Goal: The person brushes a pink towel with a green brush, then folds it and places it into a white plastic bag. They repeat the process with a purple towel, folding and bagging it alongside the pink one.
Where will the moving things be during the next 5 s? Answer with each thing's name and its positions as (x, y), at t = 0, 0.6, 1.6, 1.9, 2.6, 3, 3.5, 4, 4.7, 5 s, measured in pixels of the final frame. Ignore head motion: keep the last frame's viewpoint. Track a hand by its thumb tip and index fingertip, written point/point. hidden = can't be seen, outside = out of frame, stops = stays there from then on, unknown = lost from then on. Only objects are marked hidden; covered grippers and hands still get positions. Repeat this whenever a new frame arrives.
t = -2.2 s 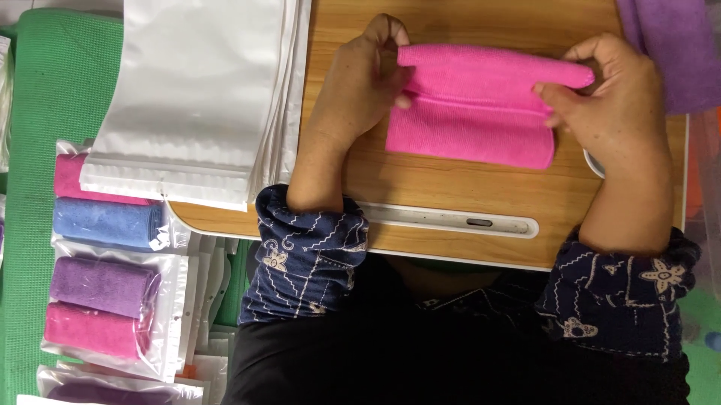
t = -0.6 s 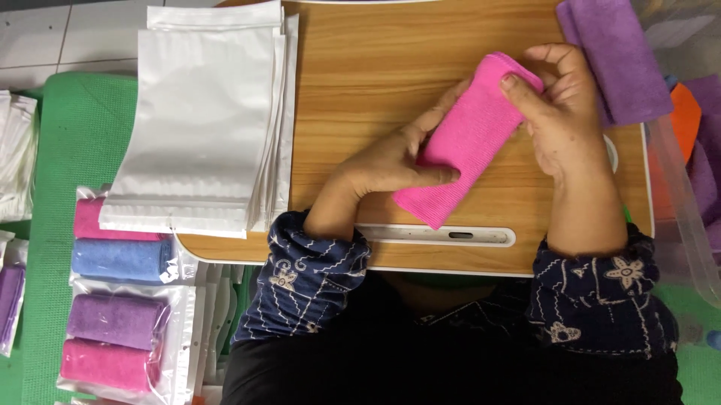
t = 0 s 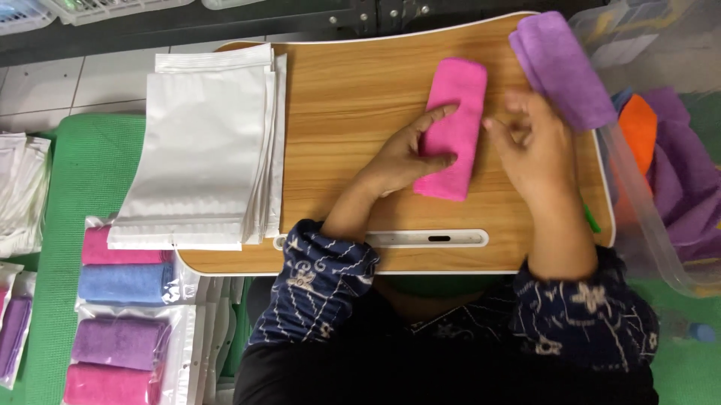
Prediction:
pink towel: (453, 128) (506, 84) (508, 92) (508, 92) (508, 92) (508, 92) (508, 92) (503, 84) (386, 92) (386, 121)
white plastic zip bag: (197, 158) (197, 158) (199, 161) (205, 155) (326, 122) (326, 120) (323, 119) (334, 113) (317, 116) (317, 116)
left hand: (456, 162)/(460, 103) (522, 113)/(504, 66) (245, 209)/(219, 183) (275, 227)/(248, 187) (395, 169)/(391, 133) (398, 154)/(394, 133) (389, 146)/(391, 134) (393, 158)/(399, 145) (394, 112)/(394, 90) (379, 105)/(389, 98)
right hand: (487, 124)/(512, 93) (560, 188)/(559, 164) (421, 189)/(411, 161) (371, 187)/(360, 161) (438, 127)/(437, 96) (428, 132)/(421, 117) (420, 142)/(411, 133) (480, 123)/(492, 80) (423, 139)/(402, 106) (408, 147)/(414, 108)

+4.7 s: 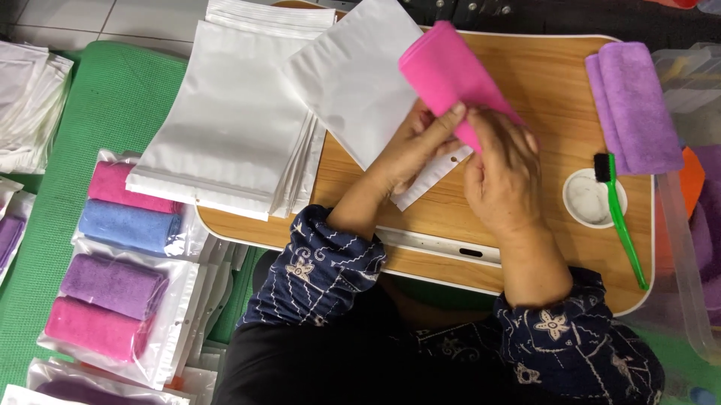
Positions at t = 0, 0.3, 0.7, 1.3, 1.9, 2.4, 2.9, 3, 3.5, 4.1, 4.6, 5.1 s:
pink towel: (460, 88) (452, 118) (455, 147) (497, 147) (497, 170) (496, 170) (499, 171) (500, 172) (491, 187) (493, 181) (492, 185) (492, 195)
white plastic zip bag: (377, 96) (377, 96) (377, 96) (388, 106) (397, 106) (407, 113) (405, 116) (404, 116) (377, 108) (380, 93) (386, 90) (449, 98)
left hand: (465, 110)/(463, 88) (449, 99)/(454, 95) (458, 109)/(455, 100) (421, 193)/(417, 178) (410, 169)/(411, 166) (410, 182)/(418, 175) (405, 169)/(418, 173) (401, 173)/(423, 175) (425, 173)/(427, 158) (418, 166)/(426, 146) (411, 156)/(422, 123) (447, 177)/(475, 144)
right hand: (489, 146)/(481, 106) (477, 151)/(496, 111) (482, 147)/(479, 131) (515, 140)/(518, 133) (512, 162)/(512, 147) (511, 161)/(511, 146) (514, 159)/(516, 146) (515, 159)/(517, 147) (500, 174)/(498, 163) (507, 170)/(516, 138) (506, 174)/(512, 145) (496, 181)/(499, 161)

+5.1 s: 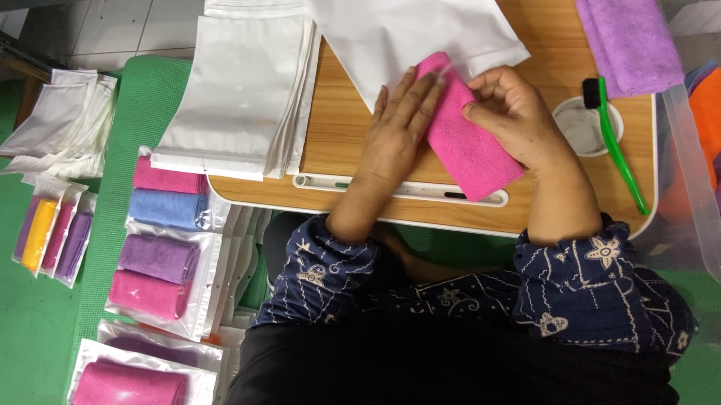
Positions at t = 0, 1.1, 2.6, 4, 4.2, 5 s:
pink towel: (463, 127) (428, 105) (347, 68) (372, 68) stops
purple towel: (630, 38) (630, 38) (630, 38) outside (515, 76) (515, 102)
white plastic zip bag: (415, 39) (430, 58) (407, 64) (402, 55) stops
left hand: (422, 119)/(439, 78) (440, 140)/(466, 100) (426, 153)/(451, 118) (484, 115)/(467, 46) (483, 71)/(469, 30) (483, 112)/(454, 68)
right hand: (464, 112)/(464, 91) (475, 150)/(471, 114) (376, 123)/(385, 102) (604, 47)/(635, 4) (544, 116)/(553, 74) (533, 127)/(533, 60)

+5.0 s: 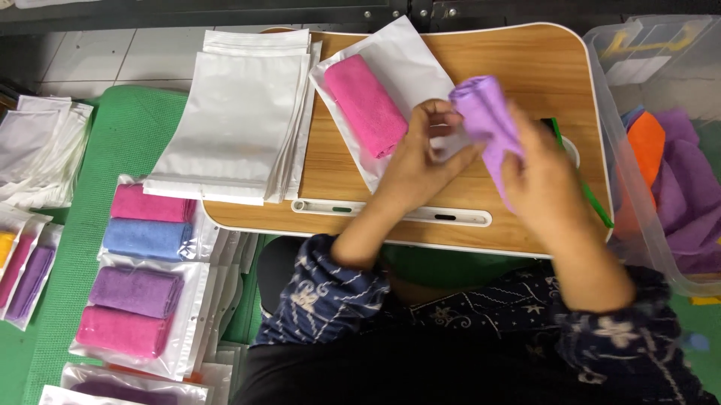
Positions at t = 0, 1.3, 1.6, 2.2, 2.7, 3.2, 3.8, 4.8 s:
purple towel: (496, 137) (479, 202) (477, 184) (483, 181) (478, 163) (486, 169) (479, 165) (455, 142)
white plastic zip bag: (400, 99) (412, 105) (419, 108) (425, 106) (420, 104) (417, 98) (416, 98) (411, 96)
left hand: (470, 146)/(443, 109) (416, 168)/(444, 137) (425, 179)/(454, 151) (436, 183)/(462, 155) stops
right hand: (510, 158)/(508, 105) (487, 197)/(468, 158) (483, 186)/(492, 165) (495, 174)/(494, 166) (451, 194)/(440, 179) (445, 195)/(445, 181) (462, 213)/(448, 180) (461, 210)/(466, 173)

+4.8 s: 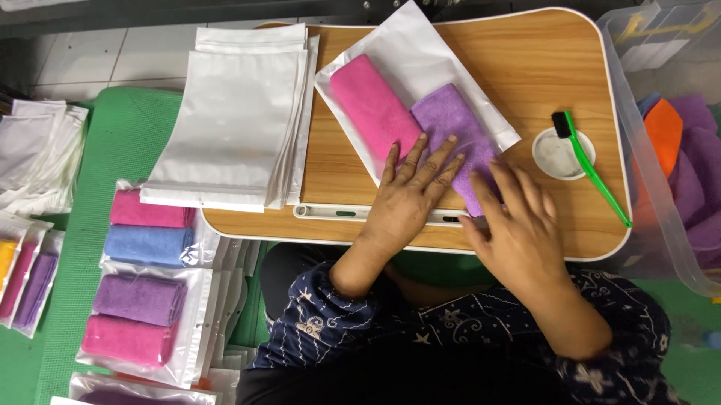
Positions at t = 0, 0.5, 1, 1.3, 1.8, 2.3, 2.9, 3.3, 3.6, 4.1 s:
pink towel: (373, 107) (373, 107) (373, 107) (373, 107) (373, 107) (373, 107) (373, 107) (380, 114) (394, 122) (156, 237)
purple towel: (462, 144) (442, 117) (433, 102) (425, 84) (419, 75) (419, 75) (419, 75) (423, 97) (437, 109) (173, 220)
white plastic zip bag: (413, 94) (414, 95) (417, 97) (418, 99) (418, 101) (418, 105) (415, 104) (416, 113) (436, 119) (222, 209)
left hand: (438, 186)/(465, 157) (440, 184)/(465, 155) (439, 184)/(468, 158) (439, 185)/(468, 161) (446, 193)/(462, 175) (431, 128)/(428, 91) (430, 137)/(427, 97) (390, 122)/(369, 96) (382, 133)/(368, 104) (173, 247)/(125, 220)
right hand: (469, 214)/(474, 176) (468, 185)/(468, 159) (463, 196)/(456, 174) (455, 174)/(442, 142) (474, 203)/(471, 197) (436, 124)/(432, 90) (435, 128)/(431, 92) (478, 144)/(496, 106) (507, 145)/(503, 115) (284, 196)/(274, 182)

